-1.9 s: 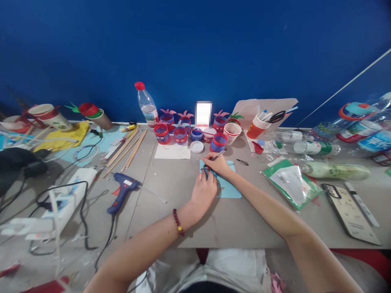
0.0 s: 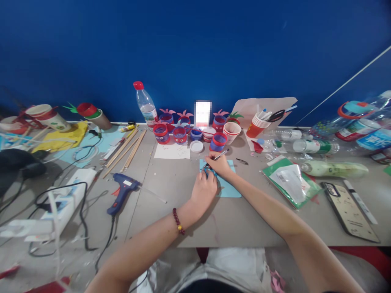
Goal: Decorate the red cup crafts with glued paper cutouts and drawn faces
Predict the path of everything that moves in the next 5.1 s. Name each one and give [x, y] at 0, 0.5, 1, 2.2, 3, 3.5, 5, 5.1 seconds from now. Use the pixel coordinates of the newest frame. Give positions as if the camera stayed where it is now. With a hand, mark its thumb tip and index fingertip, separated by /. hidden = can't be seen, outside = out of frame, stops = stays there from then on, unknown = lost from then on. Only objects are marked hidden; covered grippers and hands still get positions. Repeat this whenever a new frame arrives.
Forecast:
black gel pen: [218, 157] [218, 157] [218, 157] [222, 159] stops
right hand: [206, 159]/[212, 163] [205, 158]/[211, 163] [207, 159]/[212, 163] [208, 158]/[214, 164] [212, 160]/[218, 167] stops

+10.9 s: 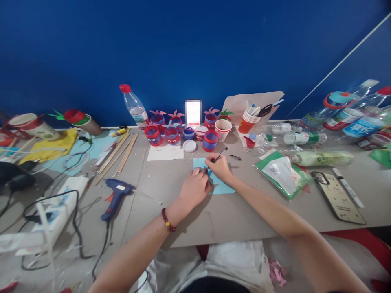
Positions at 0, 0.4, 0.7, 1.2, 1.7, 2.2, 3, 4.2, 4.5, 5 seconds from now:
left hand: [208, 182]/[208, 181] [208, 182]/[208, 181] [209, 183]/[208, 181] [215, 186]/[211, 178] [215, 186]/[211, 176] [215, 185]/[210, 176] [214, 185]/[212, 174] stops

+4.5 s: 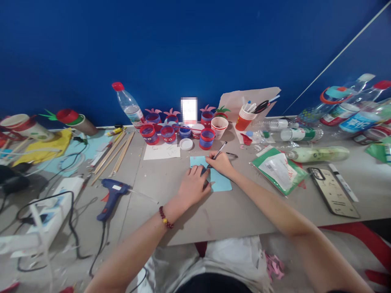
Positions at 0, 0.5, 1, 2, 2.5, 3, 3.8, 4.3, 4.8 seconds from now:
left hand: [211, 183]/[209, 171] [211, 183]/[210, 170] [211, 183]/[210, 171] [209, 180]/[209, 171] [200, 174]/[210, 170] [203, 173]/[206, 172] [202, 175]/[205, 174] stops

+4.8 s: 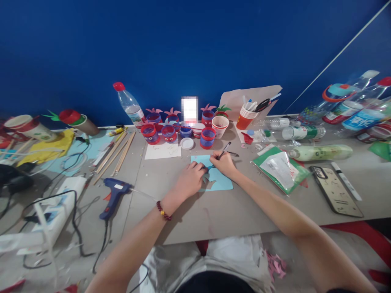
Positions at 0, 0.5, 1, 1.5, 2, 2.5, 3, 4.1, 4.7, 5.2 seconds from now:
black gel pen: [222, 153] [222, 153] [227, 152] [231, 152] [224, 175] [218, 177] [218, 177] [224, 175] [227, 174] [230, 170]
left hand: [200, 175]/[207, 173] [196, 174]/[208, 171] [193, 170]/[208, 165] [190, 171]/[205, 156] [191, 173]/[204, 156] [195, 174]/[206, 158] [194, 174]/[205, 163] [199, 176]/[206, 170] [198, 176]/[207, 171] [197, 174]/[201, 168]
right hand: [212, 158]/[218, 162] [213, 158]/[218, 162] [214, 151]/[220, 158] [212, 151]/[219, 159] [210, 174]/[211, 172] [207, 177]/[206, 176] [207, 178]/[206, 176] [214, 175]/[215, 176] [216, 174]/[217, 175] [216, 168]/[218, 169]

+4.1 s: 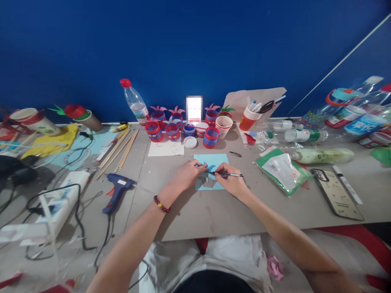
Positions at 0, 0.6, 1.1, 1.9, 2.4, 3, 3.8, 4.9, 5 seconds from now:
black gel pen: [227, 174] [230, 173] [232, 169] [230, 169] [230, 168] [230, 168] [232, 168] [240, 159] [238, 163]
blue leaf-shaped paper cutout: [207, 169] [208, 169] [205, 170] [198, 168] [183, 160] [168, 151] [157, 149] stops
black pen cap: [236, 154] [236, 154] [236, 154] [236, 154] [236, 154] [236, 154] [236, 154] [226, 159] [221, 163]
left hand: [201, 174]/[208, 169] [201, 174]/[209, 170] [199, 172]/[203, 167] [201, 170]/[196, 165] [187, 163]/[190, 164] [168, 151]/[169, 148] [176, 147]/[177, 148] [211, 172]/[209, 164] [216, 177]/[212, 166]
right hand: [217, 174]/[217, 175] [219, 173]/[220, 174] [219, 167]/[221, 168] [218, 166]/[218, 168] [219, 166]/[218, 167] [218, 166]/[218, 168] [219, 164]/[220, 166] [227, 161]/[228, 152] [223, 164]/[225, 154]

